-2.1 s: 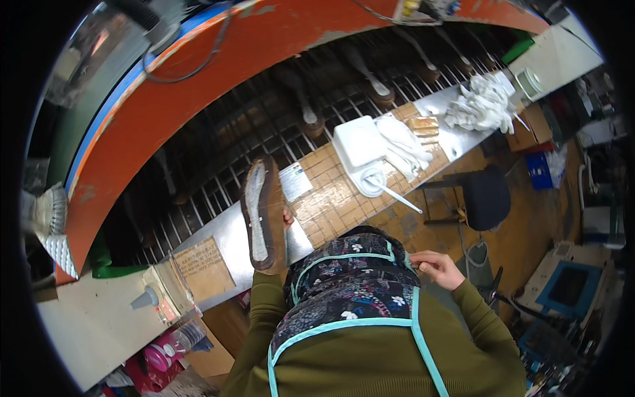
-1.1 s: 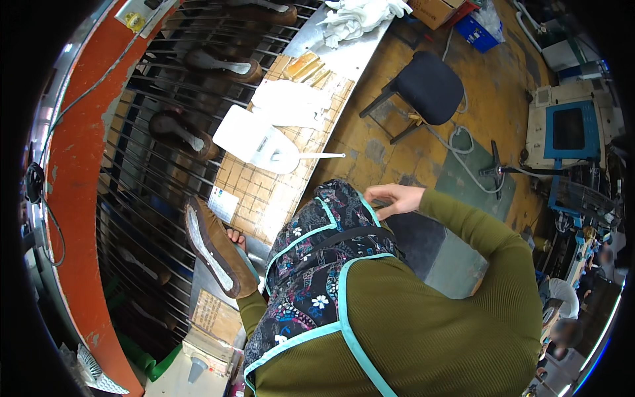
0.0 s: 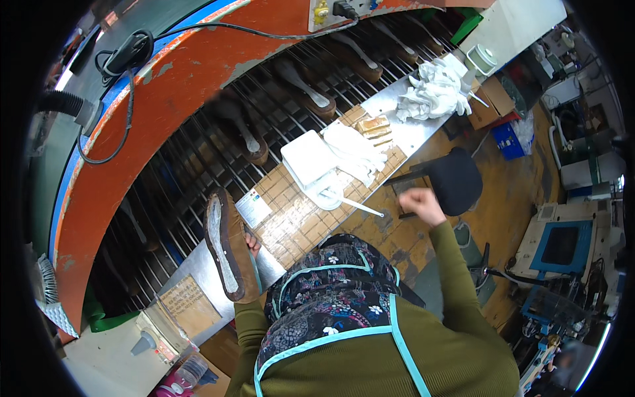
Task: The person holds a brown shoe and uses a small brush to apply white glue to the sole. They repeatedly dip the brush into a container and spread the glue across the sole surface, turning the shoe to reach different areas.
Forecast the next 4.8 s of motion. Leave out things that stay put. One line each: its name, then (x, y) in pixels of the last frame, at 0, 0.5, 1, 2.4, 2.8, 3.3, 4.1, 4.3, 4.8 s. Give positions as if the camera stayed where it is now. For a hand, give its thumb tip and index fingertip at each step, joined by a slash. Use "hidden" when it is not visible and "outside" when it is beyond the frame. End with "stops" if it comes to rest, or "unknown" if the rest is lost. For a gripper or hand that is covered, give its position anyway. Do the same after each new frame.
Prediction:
brown suede shoe: (230, 246) (230, 247) (231, 246) (283, 203) (311, 219) (299, 224) (285, 220) (283, 218) (274, 221)
white sole filler strip: hidden (345, 141) (345, 144) (367, 299) (310, 234) (273, 227) (264, 217) (264, 222) (260, 217)
left hand: (231, 242)/(240, 239) (233, 244)/(242, 241) (234, 243)/(244, 239) (232, 220)/(263, 163) (259, 235)/(282, 167) (255, 245)/(266, 182) (231, 235)/(266, 177) (227, 233)/(262, 179) (215, 234)/(252, 172)
right hand: (400, 201)/(399, 203) (331, 142)/(339, 135) (337, 140)/(340, 137) (372, 273)/(363, 270) (314, 173)/(309, 165) (296, 210)/(293, 182) (302, 228)/(294, 220) (308, 245)/(302, 248) (312, 251)/(306, 258)

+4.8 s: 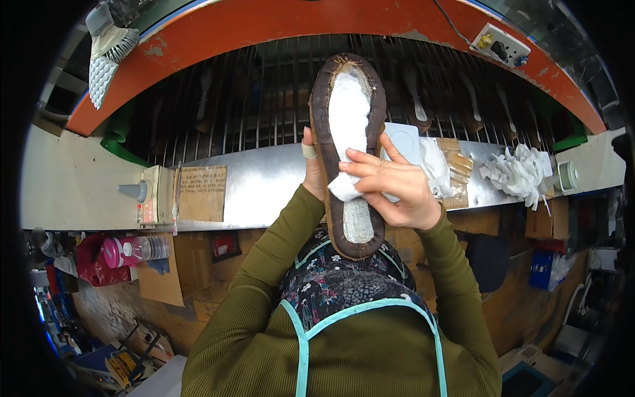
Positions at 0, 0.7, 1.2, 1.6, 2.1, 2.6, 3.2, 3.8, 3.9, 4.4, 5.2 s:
brown suede shoe: (348, 154) (357, 154) (369, 135) (357, 159) (357, 166) (357, 172) (361, 173) (358, 174) (358, 172) (367, 172) (352, 175)
white sole filler strip: (348, 134) (349, 184) (325, 180) (353, 177) (357, 162) (363, 159) (372, 150) (372, 148) (371, 144) (380, 141) (359, 159)
left hand: (299, 123)/(356, 110) (301, 124)/(359, 110) (326, 133)/(371, 127) (323, 147)/(361, 136) (311, 154)/(358, 128) (317, 152)/(357, 133) (321, 156)/(360, 139) (324, 145)/(362, 132) (324, 143)/(362, 134) (332, 144)/(375, 142) (311, 144)/(357, 142)
right hand: (364, 194)/(359, 192) (393, 222)/(373, 200) (331, 194)/(334, 182) (374, 152)/(373, 146) (379, 130)/(387, 126) (387, 129)/(384, 117) (387, 108)/(397, 105) (383, 164)/(370, 143) (381, 183)/(372, 172) (387, 186)/(378, 170) (372, 245)/(360, 233)

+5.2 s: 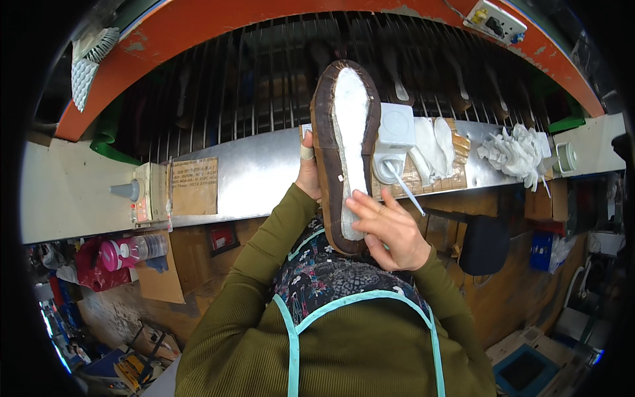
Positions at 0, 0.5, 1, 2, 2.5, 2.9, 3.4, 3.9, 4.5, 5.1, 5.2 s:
brown suede shoe: (345, 157) (336, 160) (331, 157) (312, 158) (306, 160) (314, 149) (351, 151) (314, 146) (270, 139) (231, 99) (231, 99)
white sole filler strip: (351, 139) (323, 154) (296, 143) (309, 138) (302, 133) (321, 131) (359, 137) (301, 128) (249, 116) (216, 85) (215, 83)
small white glue brush: (405, 189) hidden hidden (399, 178) (410, 176) (409, 184) (389, 123) (366, 175) (317, 103) (330, 93) (332, 95)
left hand: (301, 127)/(349, 124) (293, 131)/(346, 126) (284, 129)/(342, 121) (271, 138)/(312, 129) (272, 141)/(317, 135) (265, 132)/(307, 117) (303, 119)/(354, 108) (268, 126)/(320, 115) (243, 144)/(284, 122) (256, 104)/(253, 91) (232, 95)/(235, 91)
right hand: (369, 230)/(356, 218) (354, 196)/(358, 193) (356, 181)/(361, 182) (397, 183)/(401, 172) (410, 180)/(410, 175) (413, 183)/(408, 187) (406, 136)/(408, 125) (376, 182)/(378, 169) (325, 107)/(321, 94) (321, 98)/(329, 105) (304, 95)/(319, 93)

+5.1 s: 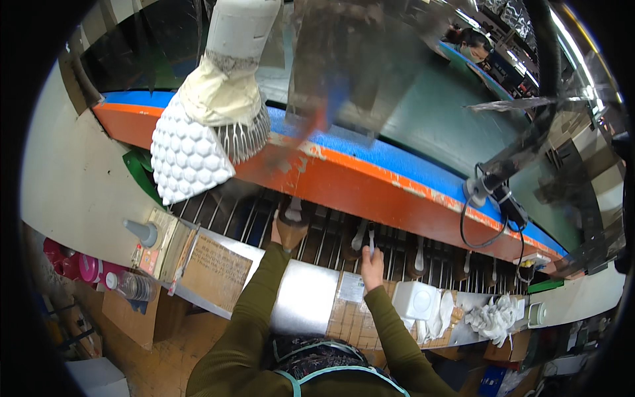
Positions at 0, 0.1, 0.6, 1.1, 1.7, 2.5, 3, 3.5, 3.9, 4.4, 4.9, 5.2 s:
brown suede shoe: (294, 218) (289, 210) (291, 204) stops
brown suede shoe: (355, 239) (357, 240) (365, 245) (353, 343) (329, 317) (343, 342) (408, 356) (415, 380) (415, 376) (407, 360) (413, 373) (409, 365)
white sole filler strip: (295, 206) (295, 204) (294, 193) stops
small white glue brush: (372, 243) (375, 248) (389, 279) (407, 318) (408, 330) (401, 340) (421, 377) (457, 321) (455, 328) (429, 355) (412, 369) (430, 328)
left hand: (305, 223)/(308, 210) (285, 198)/(288, 193) (274, 253)/(286, 253) (304, 343)/(334, 318) (279, 373)/(305, 294) (315, 293)/(347, 275) (360, 321)/(382, 288) (370, 348)/(391, 319) (374, 343)/(392, 314) (371, 322)/(383, 294) (385, 319)/(389, 326) (388, 318)/(388, 311)
right hand: (366, 250)/(368, 255) (351, 237)/(362, 238) (354, 239)/(374, 231) (401, 335)/(395, 328) (407, 334)/(408, 335) (402, 343)/(399, 343) (421, 383)/(433, 377) (456, 331)/(466, 322) (457, 334)/(466, 327) (436, 358)/(442, 352) (425, 371)/(432, 365) (430, 343)/(432, 334)

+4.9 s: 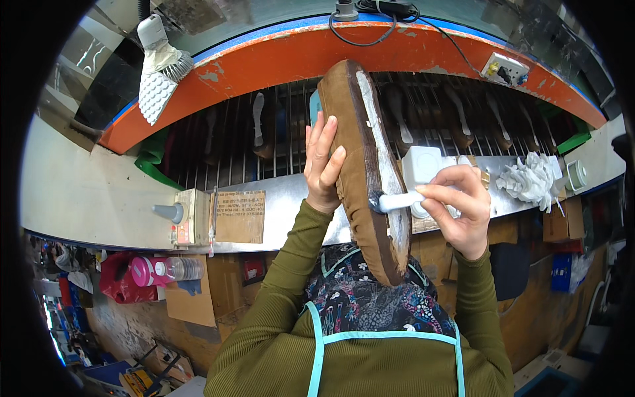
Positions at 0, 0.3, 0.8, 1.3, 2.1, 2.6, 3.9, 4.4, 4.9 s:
brown suede shoe: (365, 172) (371, 177) (368, 179) (370, 172) (372, 167) (388, 176) (361, 194) (289, 196) (339, 181)
small white glue brush: (402, 200) (409, 156) (410, 208) (403, 158) (425, 201) (433, 196) (448, 205) (432, 204) (429, 202)
left hand: (353, 159)/(342, 149) (365, 163)/(344, 142) (368, 171)/(347, 144) (370, 167)/(350, 140) (367, 161)/(352, 127) (384, 173)/(364, 132) (348, 231)/(367, 194) (290, 185)/(315, 166) (308, 166)/(333, 156)
right hand: (422, 202)/(421, 187) (419, 173)/(417, 163) (418, 217)/(417, 203) (414, 169)/(414, 154) (434, 206)/(432, 195) (438, 200)/(437, 188) (454, 208)/(452, 207) (436, 209)/(436, 208) (435, 205)/(435, 206)

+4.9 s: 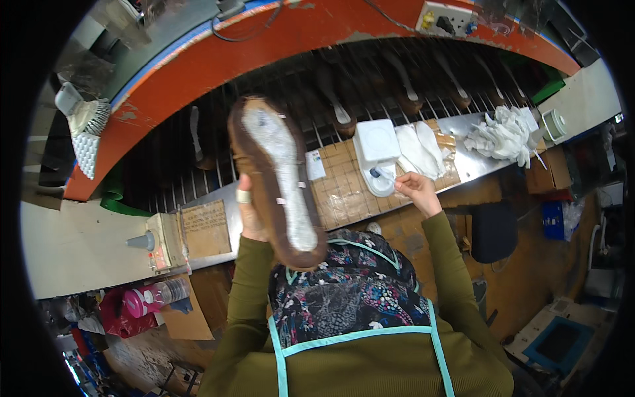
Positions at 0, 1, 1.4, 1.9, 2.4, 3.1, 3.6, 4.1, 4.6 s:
brown suede shoe: (277, 182) (322, 168) (319, 168) (324, 170) (325, 172) (298, 183) (288, 176) (286, 171) (301, 172)
small white glue brush: (389, 180) (347, 73) (347, 108) (359, 137) (363, 138) (337, 181) (332, 179) (343, 216) (354, 220)
left hand: (238, 176)/(268, 156) (312, 198)/(306, 143) (305, 185)/(307, 138) (303, 169)/(314, 137) (298, 166)/(315, 141) (278, 184)/(284, 156) (271, 179)/(273, 150) (265, 164)/(271, 144) (278, 151)/(292, 146)
right hand: (396, 182)/(396, 182) (362, 86)/(360, 72) (363, 113)/(361, 99) (375, 141)/(374, 129) (380, 146)/(376, 135) (351, 191)/(350, 178) (347, 186)/(341, 174) (358, 218)/(352, 208) (370, 221)/(363, 211)

